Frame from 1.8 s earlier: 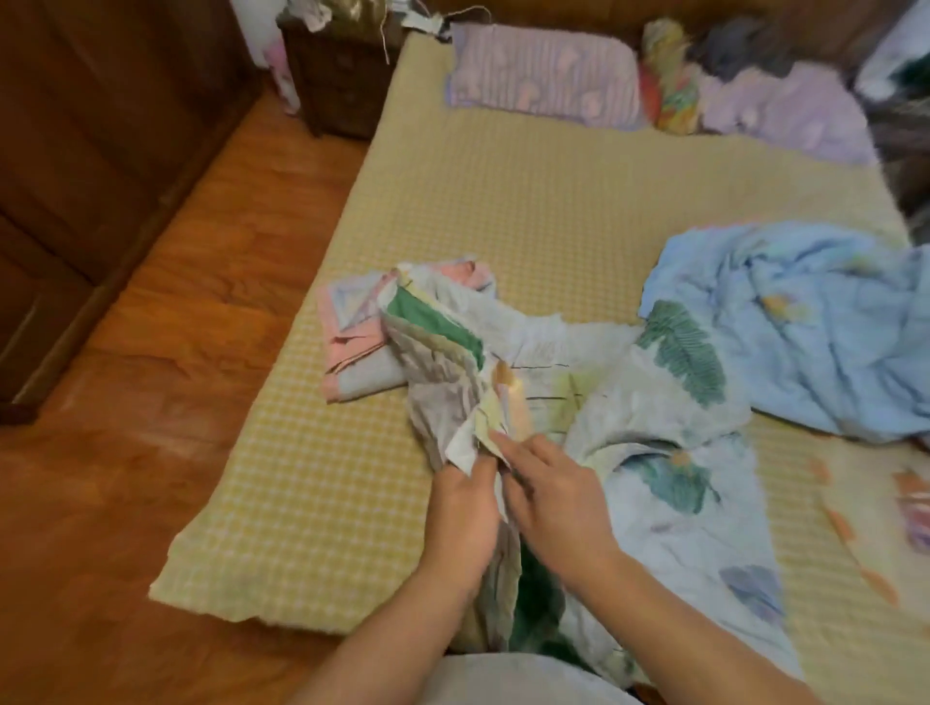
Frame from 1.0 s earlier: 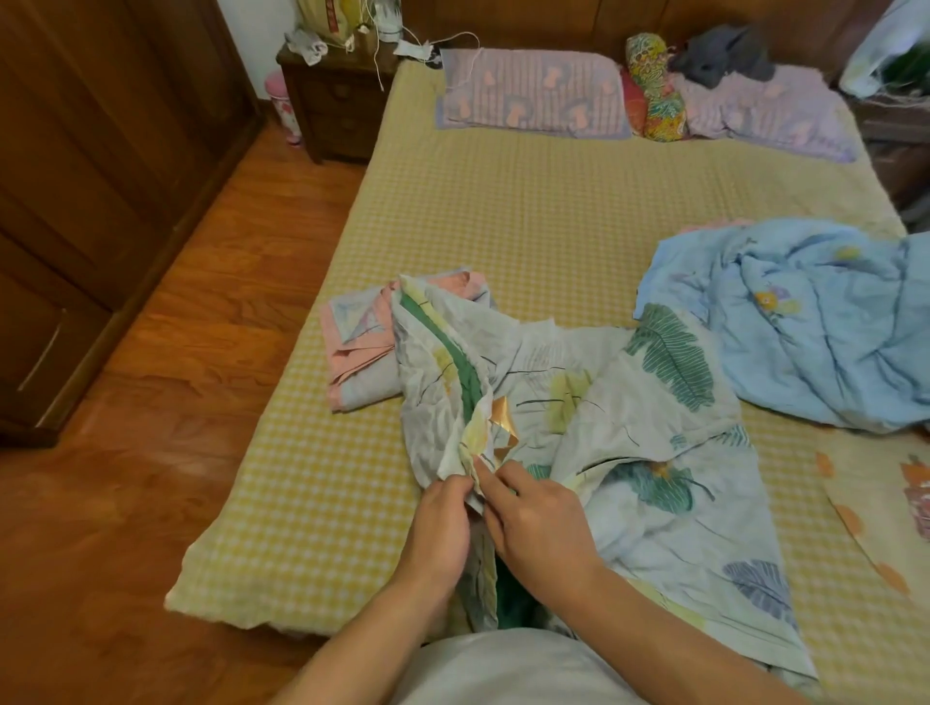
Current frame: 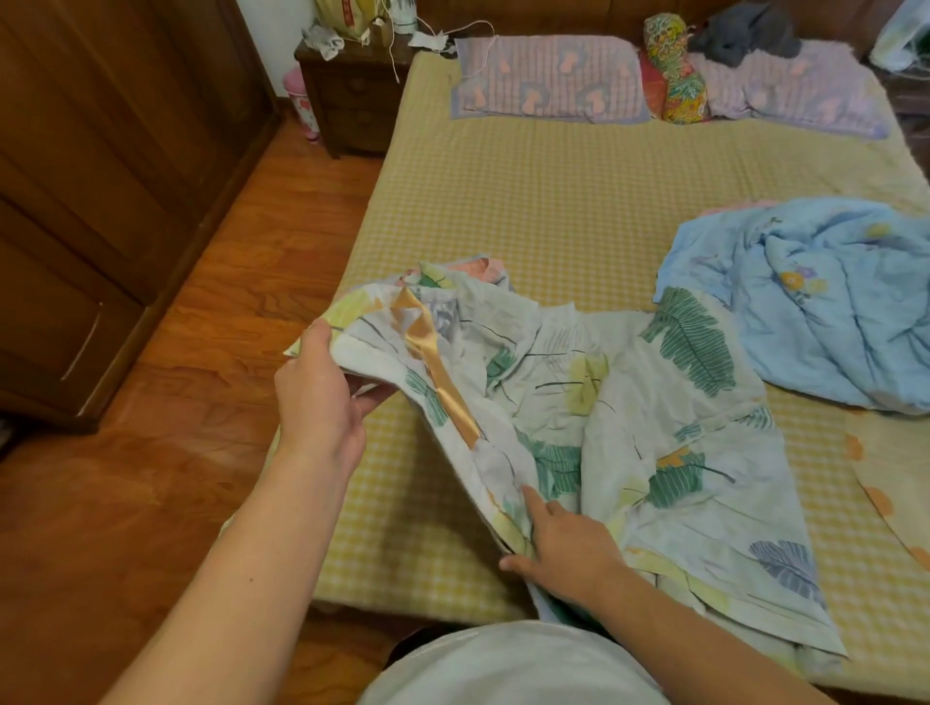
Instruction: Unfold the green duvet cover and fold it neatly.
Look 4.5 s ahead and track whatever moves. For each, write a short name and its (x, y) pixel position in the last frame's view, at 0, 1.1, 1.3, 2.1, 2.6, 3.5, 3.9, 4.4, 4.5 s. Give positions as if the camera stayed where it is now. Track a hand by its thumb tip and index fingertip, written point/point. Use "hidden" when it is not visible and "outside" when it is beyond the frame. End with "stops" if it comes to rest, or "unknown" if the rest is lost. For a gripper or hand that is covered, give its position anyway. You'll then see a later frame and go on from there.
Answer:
pale green leaf-print duvet cover: (589, 429) (576, 430) (576, 434) (620, 430) (597, 371) (582, 435) (583, 428) stops
left hand: (339, 322)/(369, 323) (253, 380)/(273, 373) (258, 356)/(281, 351) (347, 234)/(326, 219) (296, 437)/(311, 421) (283, 481)/(293, 469) (288, 474)/(295, 457) (291, 489)/(300, 479) (299, 490)/(308, 484)
right hand: (493, 556)/(524, 479) (573, 523)/(627, 536) (572, 506)/(599, 535) (538, 543)/(566, 516) (694, 460)/(678, 434) (687, 615)/(662, 580) (682, 612)/(634, 552) (673, 592)/(643, 582) (707, 591)/(669, 560)

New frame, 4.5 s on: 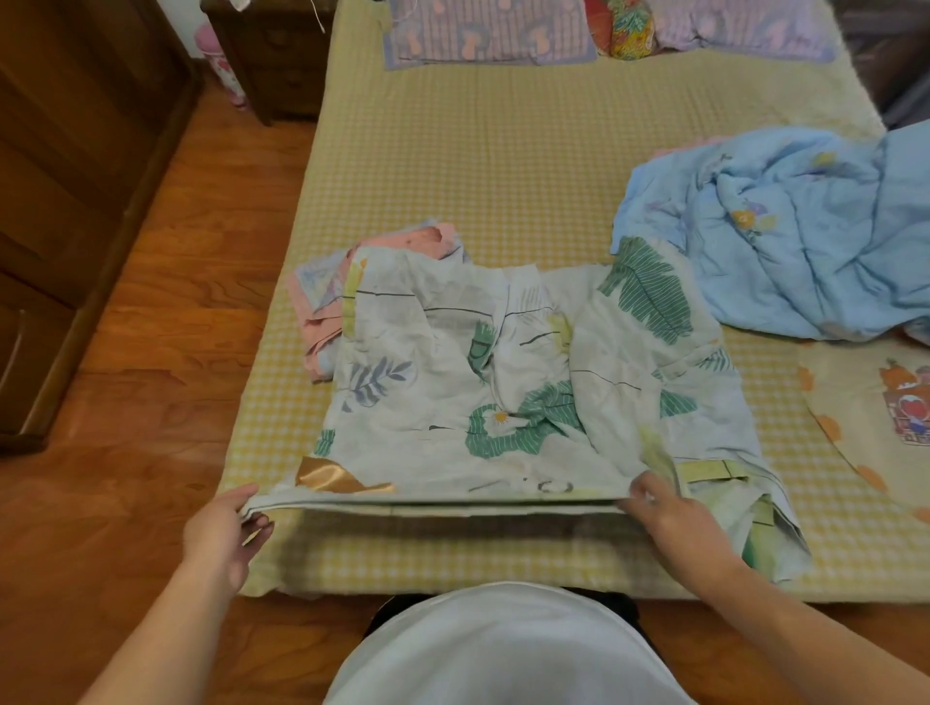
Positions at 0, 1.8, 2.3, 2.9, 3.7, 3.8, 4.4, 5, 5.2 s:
pale green leaf-print duvet cover: (541, 392) (417, 178) (475, 394) (501, 395) (702, 433) (676, 434) (488, 470) (423, 442) (414, 441)
right hand: (668, 540)/(630, 515) (675, 301)/(630, 263) (599, 524)/(570, 480) (656, 523)/(638, 514) outside outside (310, 548)/(388, 551) (350, 462)/(320, 491) (339, 569)/(329, 552)

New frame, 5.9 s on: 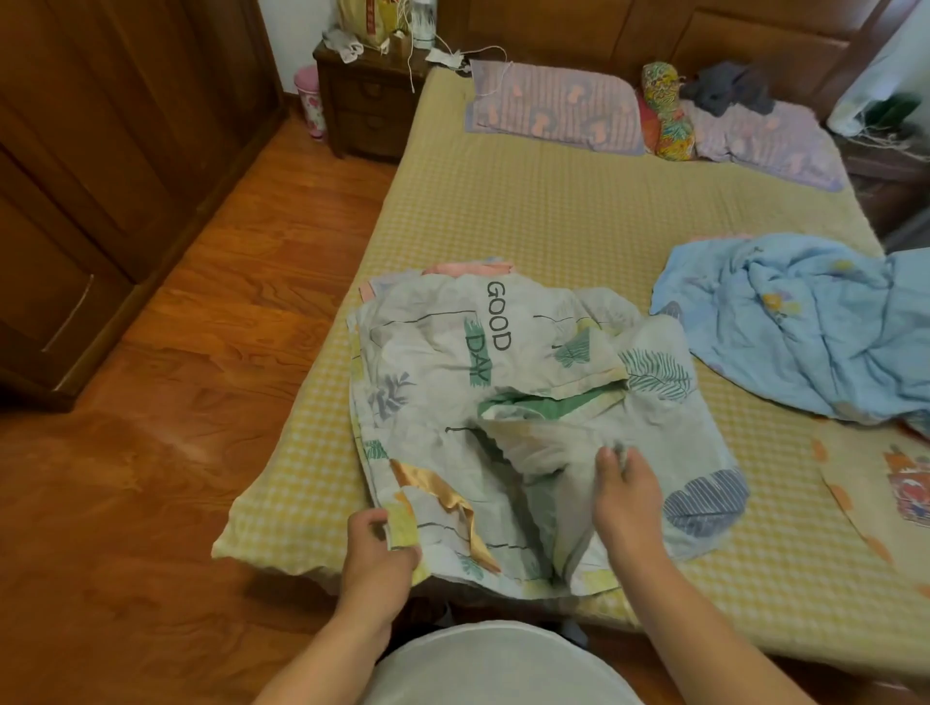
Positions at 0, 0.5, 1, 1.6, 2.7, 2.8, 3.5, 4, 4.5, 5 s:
pale green leaf-print duvet cover: (538, 422) (541, 426) (532, 427) (534, 430) (545, 432) (549, 432) (566, 411) (838, 444) outside outside
left hand: (416, 546)/(394, 511) (414, 572)/(415, 552) (429, 568)/(438, 543) (445, 577)/(456, 536) (458, 543)/(479, 529) (467, 530)/(484, 529) (533, 510)/(532, 514) outside outside outside
right hand: (607, 444)/(596, 457) (673, 221)/(654, 224) (479, 522)/(470, 525) (459, 557)/(438, 535) (468, 567)/(447, 540) (469, 568)/(456, 551) (532, 541)/(517, 503) outside outside outside

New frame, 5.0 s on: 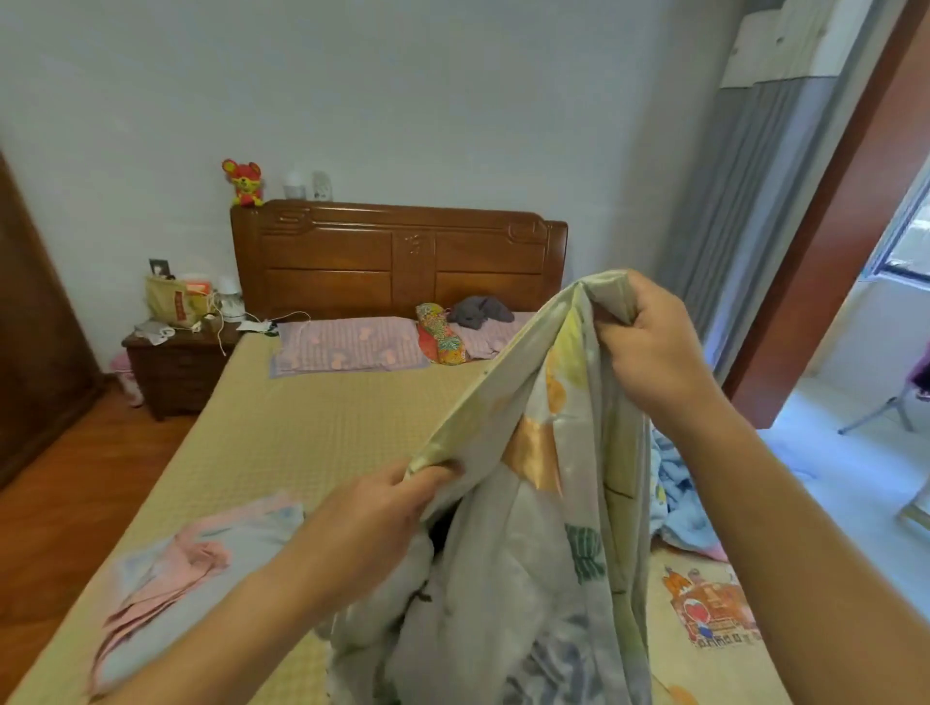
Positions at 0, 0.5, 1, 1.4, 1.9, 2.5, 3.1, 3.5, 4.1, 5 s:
pale green leaf-print duvet cover: (523, 531) (476, 580) (512, 554) (528, 586) (496, 554) (501, 509) (498, 546) (493, 547) (496, 557) (492, 577)
left hand: (430, 503)/(467, 467) (523, 422)/(497, 427) (488, 469)/(481, 517) (522, 506)/(521, 503) (453, 485)/(445, 486) (445, 526)/(447, 552) (492, 540)/(502, 574) (509, 569)/(498, 578) (498, 589)/(489, 615) (461, 630)/(477, 643)
right hand: (590, 320)/(571, 295) (512, 391)/(500, 388) (553, 367)/(529, 355) (537, 405)/(525, 400) (524, 358)/(504, 342) (545, 302)/(525, 276) (527, 341)/(504, 316) (521, 347)/(501, 326) (515, 365)/(492, 354) (521, 353)/(510, 358)

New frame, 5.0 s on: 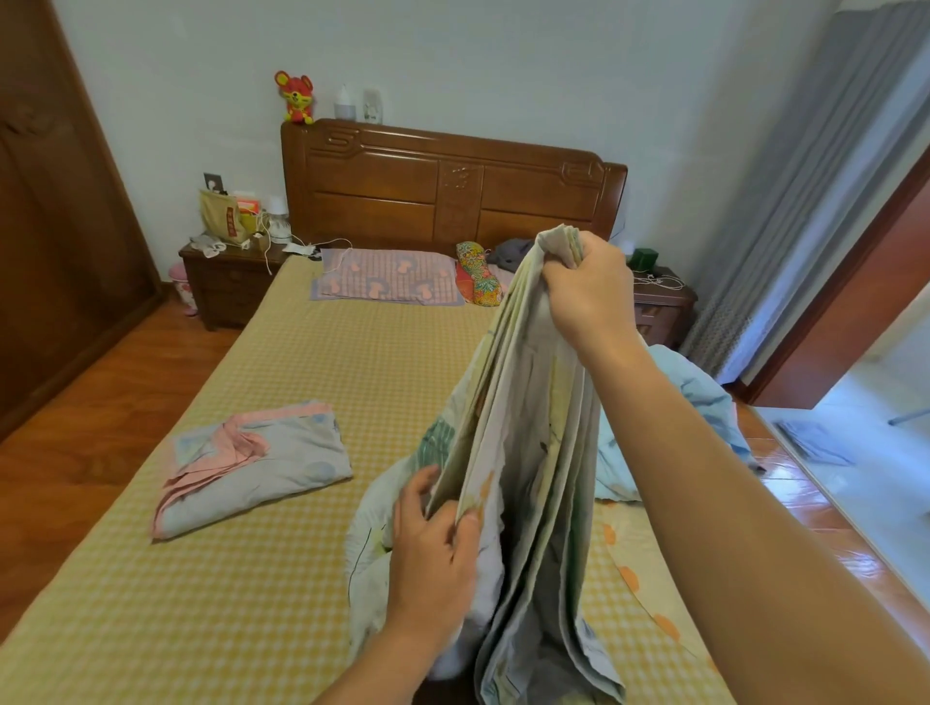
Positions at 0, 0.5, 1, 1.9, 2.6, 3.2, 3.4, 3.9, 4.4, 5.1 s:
pale green leaf-print duvet cover: (501, 487) (499, 491) (472, 572) (427, 610) (360, 259) (388, 582) (393, 573) (358, 589) (346, 587) (315, 607)
left hand: (465, 509)/(479, 525) (422, 490)/(439, 509) (416, 577)/(396, 565) (292, 500)/(290, 498) (239, 291)/(227, 282) outside outside outside outside outside
right hand: (554, 259)/(542, 263) (572, 268)/(565, 273) (599, 413)/(596, 433) (597, 472)/(596, 476) (611, 327)/(595, 328) outside outside outside outside outside

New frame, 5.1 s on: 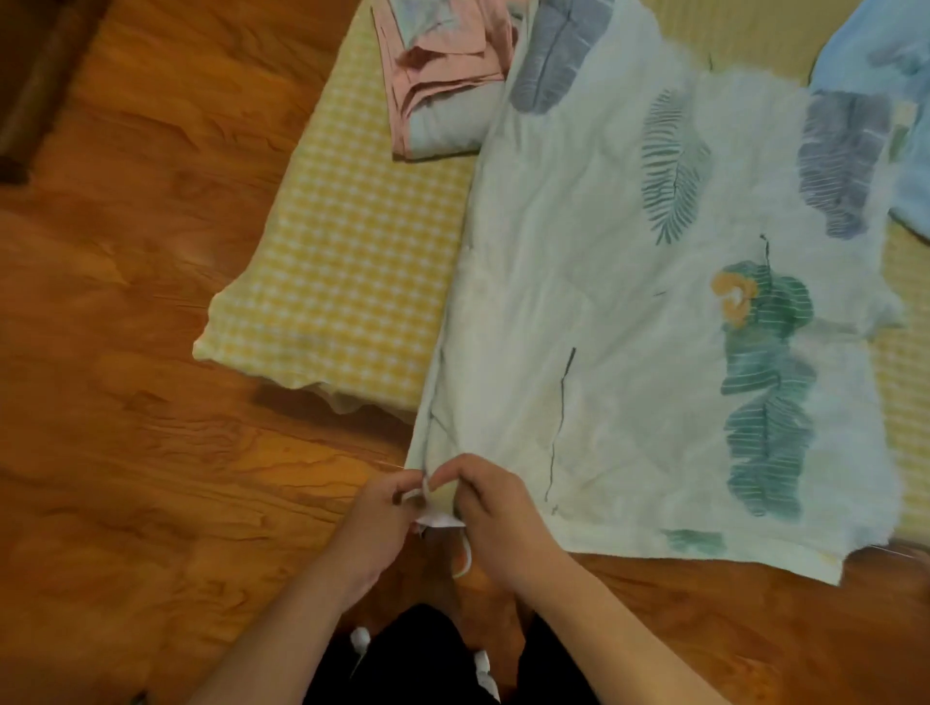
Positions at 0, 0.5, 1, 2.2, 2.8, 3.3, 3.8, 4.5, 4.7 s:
pale green leaf-print duvet cover: (654, 305) (654, 290) (683, 287) (702, 303) (711, 304) (707, 305) (701, 307) (706, 303) (715, 302)
left hand: (432, 496)/(456, 495) (441, 471)/(448, 495) (481, 444)/(484, 445) (471, 423)/(483, 439) (490, 438)/(498, 461) (492, 441)/(496, 468) (474, 446)/(482, 459) (502, 434)/(489, 468) (466, 420)/(478, 440)
right hand: (469, 489)/(430, 488) (494, 528)/(493, 520) (641, 509)/(599, 537) (650, 507)/(638, 511) (655, 507)/(641, 516) (656, 507)/(642, 503) (688, 490)/(672, 479) (672, 503)/(661, 516) (731, 505)/(700, 495)

